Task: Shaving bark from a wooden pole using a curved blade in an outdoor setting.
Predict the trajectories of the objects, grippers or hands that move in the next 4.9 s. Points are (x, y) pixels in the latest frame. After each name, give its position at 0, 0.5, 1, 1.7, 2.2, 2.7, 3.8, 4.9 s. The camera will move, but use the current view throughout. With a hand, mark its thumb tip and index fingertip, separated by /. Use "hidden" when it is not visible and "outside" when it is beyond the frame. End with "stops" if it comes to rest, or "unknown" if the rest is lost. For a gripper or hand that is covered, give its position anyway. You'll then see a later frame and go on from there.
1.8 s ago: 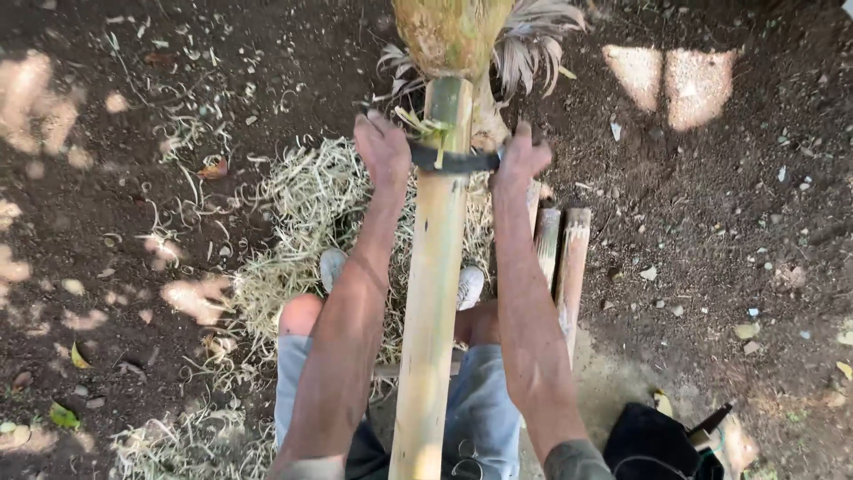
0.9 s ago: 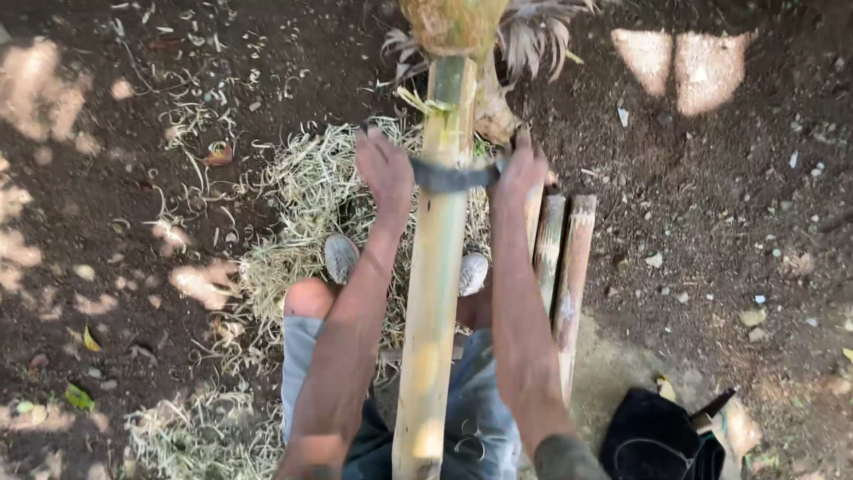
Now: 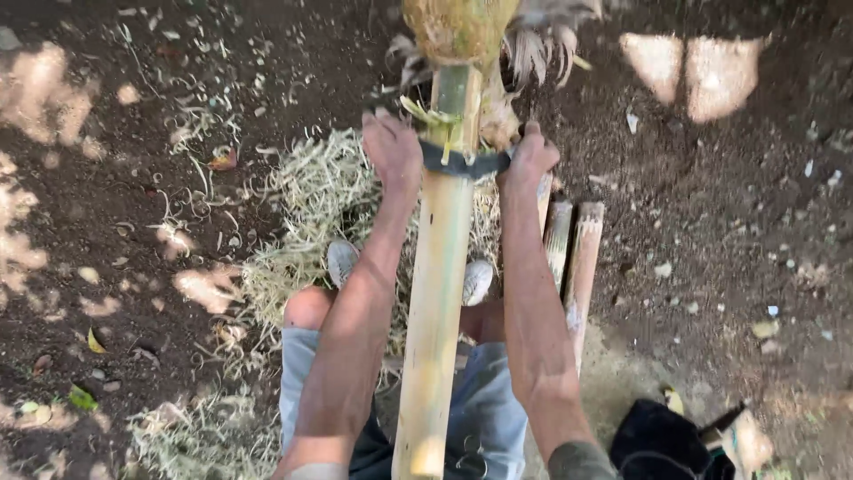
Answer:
curved sickle blade: (464, 164) (461, 155) (453, 214) (457, 179) (461, 170) (462, 154) (458, 188) (455, 163)
left hand: (383, 112)/(392, 126) (383, 100)/(392, 114) (374, 169)/(387, 180) (379, 121)/(388, 133) (382, 107)/(392, 118) (381, 93)/(385, 104) (394, 123)/(399, 131) (371, 109)/(379, 123)
right hand: (533, 125)/(525, 129) (529, 116)/(527, 124) (516, 166)/(506, 170) (518, 140)/(511, 138) (523, 132)/(513, 133) (520, 124)/(517, 125) (517, 164)/(511, 157) (521, 111)/(518, 117)

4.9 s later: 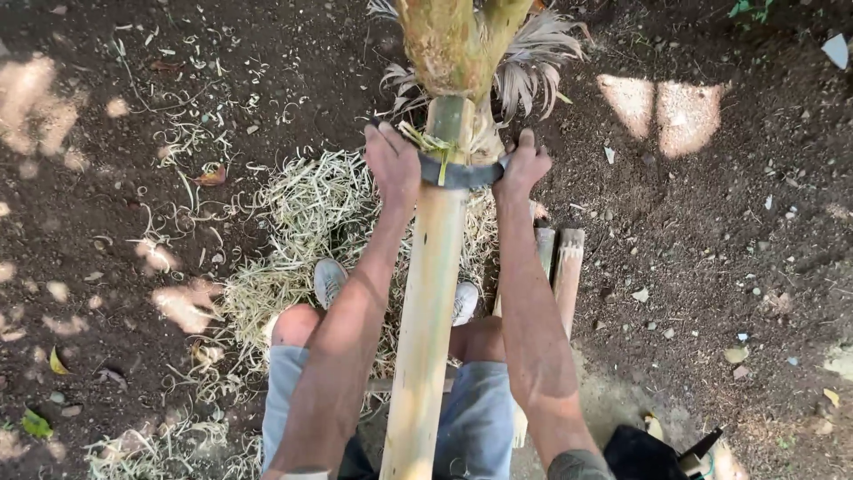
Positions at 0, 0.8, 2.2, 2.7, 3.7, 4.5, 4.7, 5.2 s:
curved sickle blade: (460, 176) (476, 278) (507, 322) (515, 314) (471, 221) (469, 213) (467, 201) (469, 217)
long pale shaved bamboo pole: (429, 299) (429, 299) (444, 345) (445, 326) (450, 310) stops
left hand: (383, 121)/(390, 134) (415, 306)/(392, 280) (439, 473)/(443, 429) (436, 349)/(445, 338) (394, 173)/(410, 191) (391, 165)/(405, 179) (400, 155)/(411, 163) (388, 167)/(401, 181)
right hand: (523, 129)/(520, 135) (557, 249)/(548, 244) (585, 326)/(572, 321) (593, 320)/(579, 316) (549, 177)/(544, 186) (547, 163)/(543, 172) (545, 165)/(541, 171) (546, 173)/(540, 179)

